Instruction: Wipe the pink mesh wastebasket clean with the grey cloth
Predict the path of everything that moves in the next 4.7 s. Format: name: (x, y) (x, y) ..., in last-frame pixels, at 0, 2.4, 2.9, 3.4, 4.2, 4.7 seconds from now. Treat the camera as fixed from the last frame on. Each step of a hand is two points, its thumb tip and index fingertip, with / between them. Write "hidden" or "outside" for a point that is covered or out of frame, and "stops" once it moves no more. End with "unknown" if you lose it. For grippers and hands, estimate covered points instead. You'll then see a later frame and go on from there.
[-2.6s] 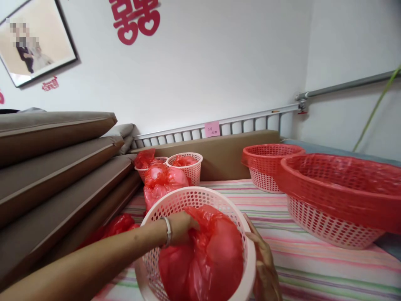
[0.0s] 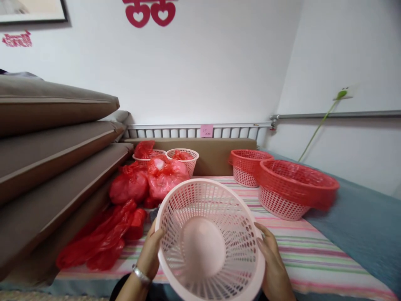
pink mesh wastebasket: (209, 238) hidden (207, 227) (208, 225) (210, 221) (211, 220)
grey cloth: hidden (191, 221) (195, 228) (201, 215) (188, 234) (199, 220)
right hand: (259, 237)/(256, 224) (199, 230)/(199, 217) (195, 229)/(195, 218) (197, 209)/(197, 204) (198, 246)/(191, 233) (200, 210)/(199, 209)

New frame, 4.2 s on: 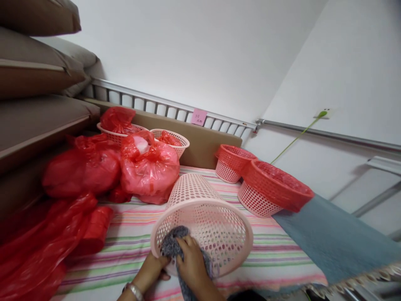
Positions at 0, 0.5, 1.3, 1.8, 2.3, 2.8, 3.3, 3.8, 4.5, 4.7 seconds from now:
grey cloth: (182, 253) (192, 226) (187, 255) (192, 226) (189, 238) (181, 257) (189, 227) (188, 233) (177, 251) (183, 236)
left hand: (172, 259)/(171, 251) (170, 256)/(172, 247) (180, 259)/(179, 263) (178, 256)/(178, 259) (170, 244)/(170, 248) (169, 247)/(169, 249) (168, 247)/(170, 256) (165, 239)/(168, 242) (160, 239)/(164, 238) (159, 238)/(163, 242)
right hand: (183, 257)/(175, 238) (185, 207)/(182, 204) (189, 260)/(183, 243) (183, 205)/(179, 202) (178, 220)/(180, 216) (181, 264)/(174, 246) (182, 209)/(179, 204) (179, 218)/(178, 211) (177, 249)/(169, 231) (179, 227)/(174, 215)

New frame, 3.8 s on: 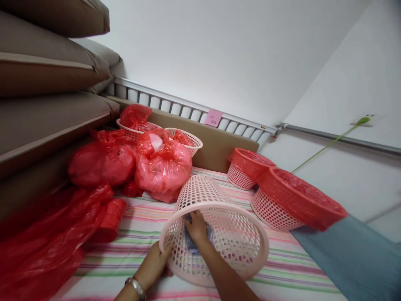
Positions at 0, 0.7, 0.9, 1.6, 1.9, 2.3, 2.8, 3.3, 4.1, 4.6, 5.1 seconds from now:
grey cloth: (196, 236) (186, 253) (192, 237) (192, 248) (188, 265) (188, 256) (194, 229) (184, 265) (193, 233) (189, 251) (184, 266)
left hand: (175, 239)/(177, 242) (171, 238)/(173, 238) (169, 237)/(173, 241) (179, 250)/(180, 255) (177, 253)/(179, 244) (170, 249)/(174, 246) (173, 255)/(176, 247) (173, 259)/(179, 242) (166, 247)/(171, 233) (168, 255)/(173, 244) (170, 254)/(173, 247)
right hand: (189, 219)/(187, 211) (185, 250)/(178, 231) (188, 228)/(183, 215) (186, 227)/(184, 217) (186, 279)/(179, 256) (188, 254)/(180, 233) (186, 208)/(184, 203) (184, 276)/(177, 256) (186, 213)/(183, 207) (182, 236)/(181, 226) (185, 275)/(177, 250)

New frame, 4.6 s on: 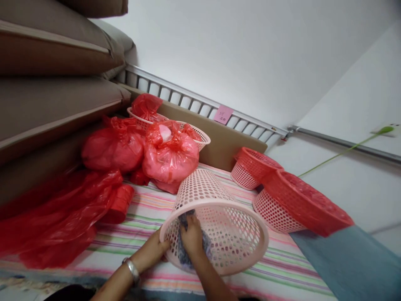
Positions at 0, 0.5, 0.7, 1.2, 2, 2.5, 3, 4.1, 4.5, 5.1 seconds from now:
grey cloth: (191, 240) (186, 253) (191, 238) (193, 221) (191, 246) (199, 222) (188, 246) (195, 219) (191, 238) (193, 229)
left hand: (173, 241)/(178, 231) (175, 240)/(177, 234) (175, 241)/(177, 233) (175, 234)/(178, 223) (182, 243)/(183, 232) (181, 242)/(182, 229) (178, 231)/(179, 224) (181, 235)/(181, 237) stops
right hand: (185, 226)/(184, 217) (187, 261)/(180, 237) (188, 226)/(184, 213) (188, 200)/(187, 196) (193, 252)/(187, 233) (192, 202)/(190, 200) (185, 235)/(183, 224) (193, 198)/(190, 193) (188, 230)/(186, 220) (190, 212)/(188, 203)

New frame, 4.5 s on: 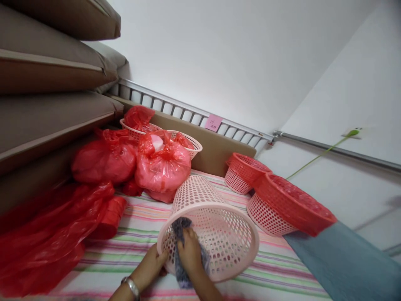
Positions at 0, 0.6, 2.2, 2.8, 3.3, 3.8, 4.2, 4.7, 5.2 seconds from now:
grey cloth: (186, 249) (188, 239) (189, 228) (178, 258) (181, 243) (188, 230) (181, 260) (185, 247) (192, 229)
left hand: (174, 245)/(175, 249) (173, 246)/(173, 251) (174, 245)/(176, 251) (168, 241)/(173, 238) (169, 239)/(172, 237) (171, 241)/(174, 240) (173, 243)/(176, 239) (175, 243)/(178, 239) (177, 248)/(178, 248)
right hand: (183, 241)/(181, 230) (185, 221)/(182, 212) (178, 204)/(181, 200) (175, 248)/(174, 236) (180, 221)/(178, 213) (182, 208)/(180, 204) (180, 268)/(175, 250) (183, 229)/(181, 219) (183, 205)/(184, 201)

